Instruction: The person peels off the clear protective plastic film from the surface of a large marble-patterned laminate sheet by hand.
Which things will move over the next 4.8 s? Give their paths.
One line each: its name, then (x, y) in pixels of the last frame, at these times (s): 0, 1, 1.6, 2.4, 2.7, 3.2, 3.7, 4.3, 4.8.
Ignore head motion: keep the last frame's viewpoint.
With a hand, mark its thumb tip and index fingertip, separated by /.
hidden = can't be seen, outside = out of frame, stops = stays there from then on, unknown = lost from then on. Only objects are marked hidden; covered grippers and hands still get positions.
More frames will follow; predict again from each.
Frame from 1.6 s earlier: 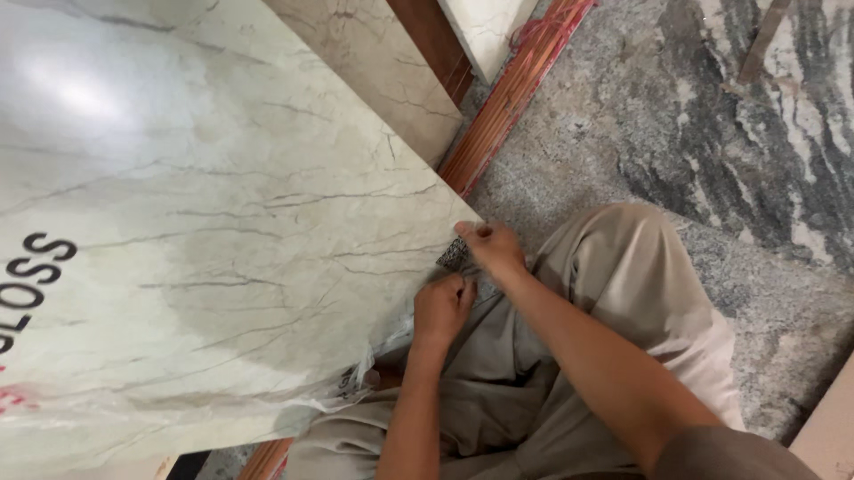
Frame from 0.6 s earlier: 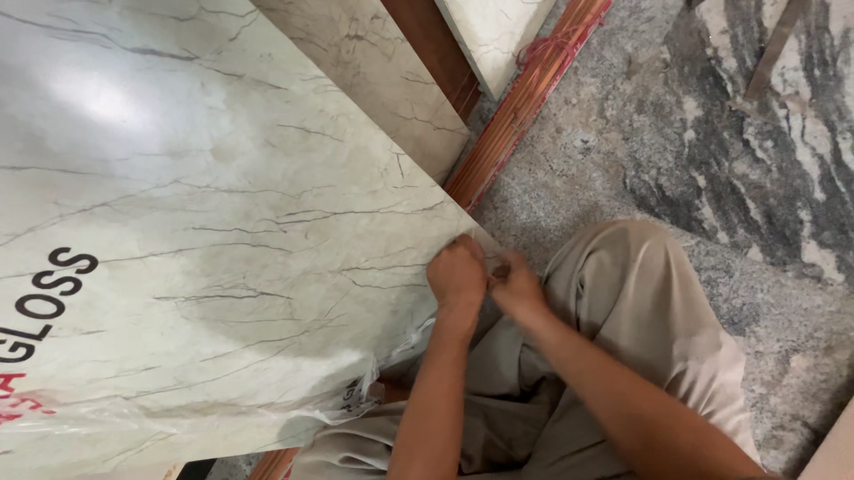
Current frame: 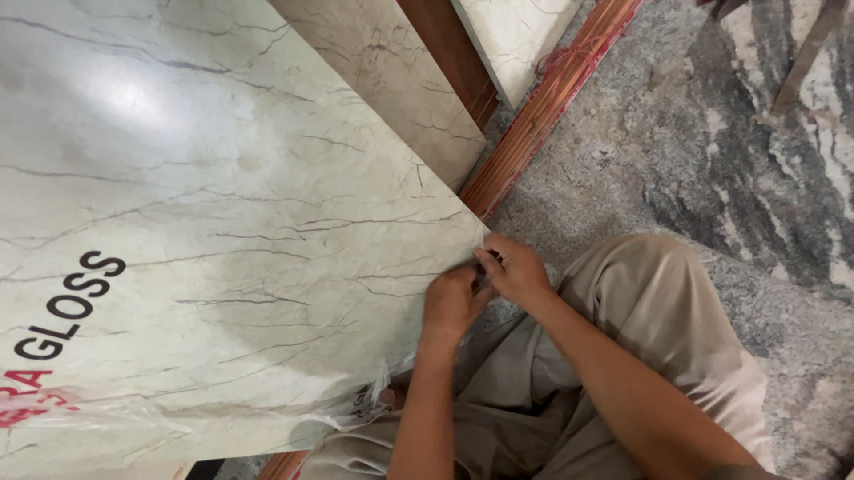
clear printed protective plastic film: (220, 307) (190, 269) (174, 253) (133, 237) (139, 236) (117, 220) (108, 233) (112, 226) (107, 225)
left hand: (495, 288)/(475, 283) (477, 251)/(470, 261) (469, 232)/(449, 243) (461, 240)/(451, 255) (446, 251)/(437, 262) (433, 185)/(430, 205) (432, 226)/(418, 240) (407, 167)/(400, 172) (408, 179)/(399, 193)
right hand: (478, 254)/(485, 252) (474, 236)/(476, 236) (464, 256)/(463, 250) (431, 202)/(453, 211) (452, 230)/(459, 233) (458, 231)/(459, 222) (398, 177)/(423, 192) (420, 223)/(418, 208) (437, 159)/(441, 171)

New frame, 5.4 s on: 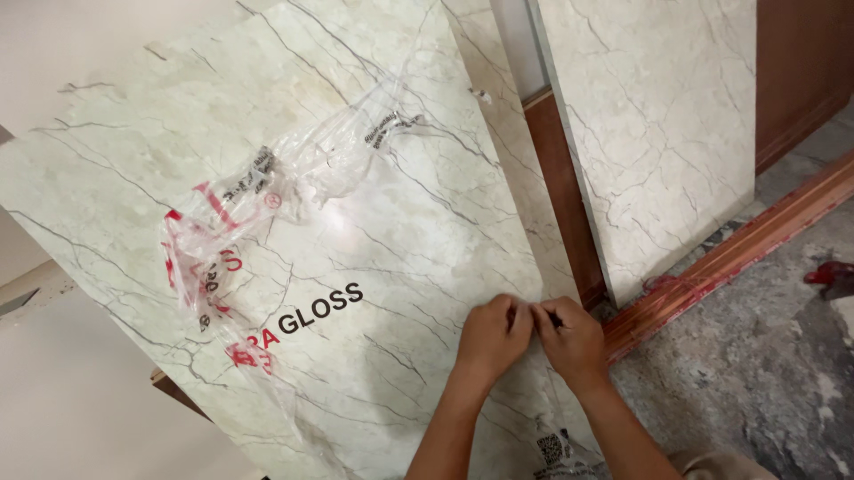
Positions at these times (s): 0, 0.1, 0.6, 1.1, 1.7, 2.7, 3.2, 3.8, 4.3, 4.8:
clear printed protective plastic film: (340, 267) (338, 266) (338, 259) (283, 197) (274, 191) (270, 192) (267, 196) (266, 195) (282, 206) (268, 204)
left hand: (531, 305)/(521, 314) (541, 294)/(519, 309) (524, 288)/(513, 295) (414, 56)/(396, 31) (412, 47)/(404, 49) (435, 85)/(429, 81) (431, 126)/(442, 99) (418, 178)/(431, 158) (426, 169)/(438, 126) (429, 184)/(432, 179)
right hand: (537, 307)/(540, 306) (533, 317)/(537, 315) (539, 319)/(551, 319) (448, 40)/(460, 18) (450, 46)/(460, 23) (471, 92)/(473, 93) (445, 186)/(454, 171) (468, 152)/(452, 147) (468, 201)/(461, 200) (480, 181)/(482, 145)

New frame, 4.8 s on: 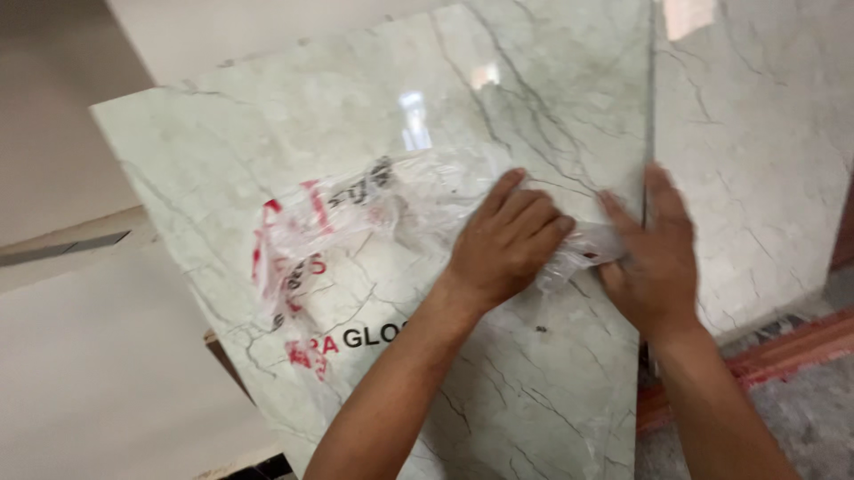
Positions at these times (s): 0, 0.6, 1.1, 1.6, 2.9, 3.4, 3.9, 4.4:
clear printed protective plastic film: (398, 211) (427, 212) (434, 199) (436, 200) (432, 205) (420, 176) (413, 207) (403, 186)
large pale green marble-patterned laminate sheet: (407, 267) (407, 267) (407, 267) (407, 267) (407, 267) (398, 242) (400, 270) (391, 246)
left hand: (556, 229)/(560, 225) (568, 255)/(578, 244) (569, 260)/(575, 255) (563, 267)/(573, 251) (586, 275)/(609, 252) (585, 233)/(588, 229) (573, 249)/(576, 242) (560, 230)/(566, 220)
right hand: (601, 237)/(618, 204) (569, 301)/(571, 283) (598, 286)/(597, 277) (622, 278)/(637, 269) (630, 279)/(629, 273) (594, 274)/(599, 278) (584, 283)/(603, 272) (587, 304)/(610, 288)

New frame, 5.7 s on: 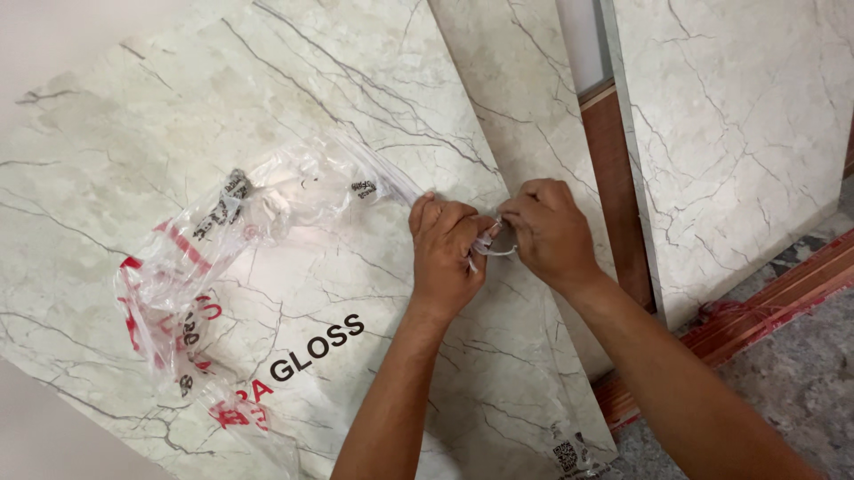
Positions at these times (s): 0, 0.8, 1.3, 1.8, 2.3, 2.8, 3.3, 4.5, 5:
clear printed protective plastic film: (283, 197) (286, 198) (296, 191) (326, 178) (354, 173) (368, 177) (359, 167) (373, 183) (387, 187)
left hand: (485, 235)/(492, 225) (496, 248)/(501, 235) (501, 268)/(503, 231) (499, 255)/(501, 248) (512, 273)/(488, 276) (500, 302)/(520, 255) (498, 281)/(499, 278) (500, 315)/(493, 318) (499, 332)/(485, 328)
right hand: (510, 219)/(503, 210) (512, 253)/(525, 221) (505, 274)/(505, 266) (498, 287)/(514, 270) (505, 283)/(506, 276) (504, 305)/(505, 288) (518, 302)/(537, 278) (530, 325)/(530, 305) (521, 373)/(532, 351)

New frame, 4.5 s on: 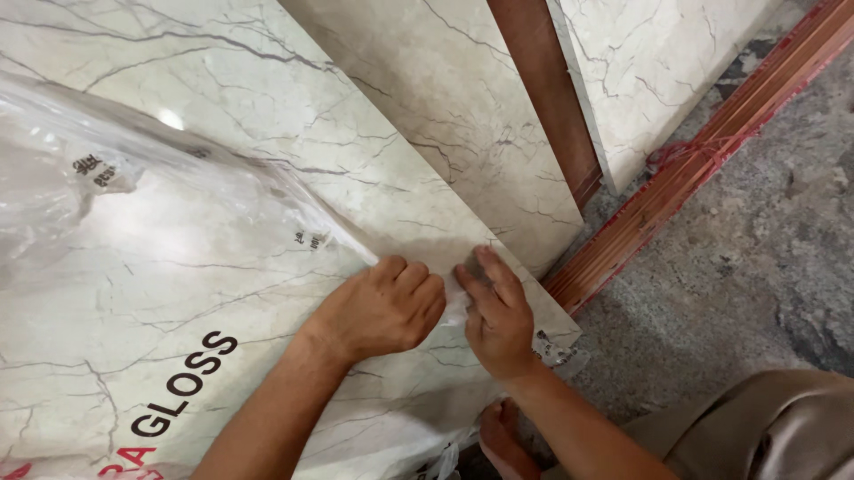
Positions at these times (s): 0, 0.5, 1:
clear printed protective plastic film: (147, 160) (176, 161) (183, 151)
left hand: (424, 299)/(414, 306) (427, 325)/(405, 327) (473, 318)/(473, 299)
right hand: (472, 292)/(466, 268) (472, 359)/(478, 332) (513, 312)/(505, 297)

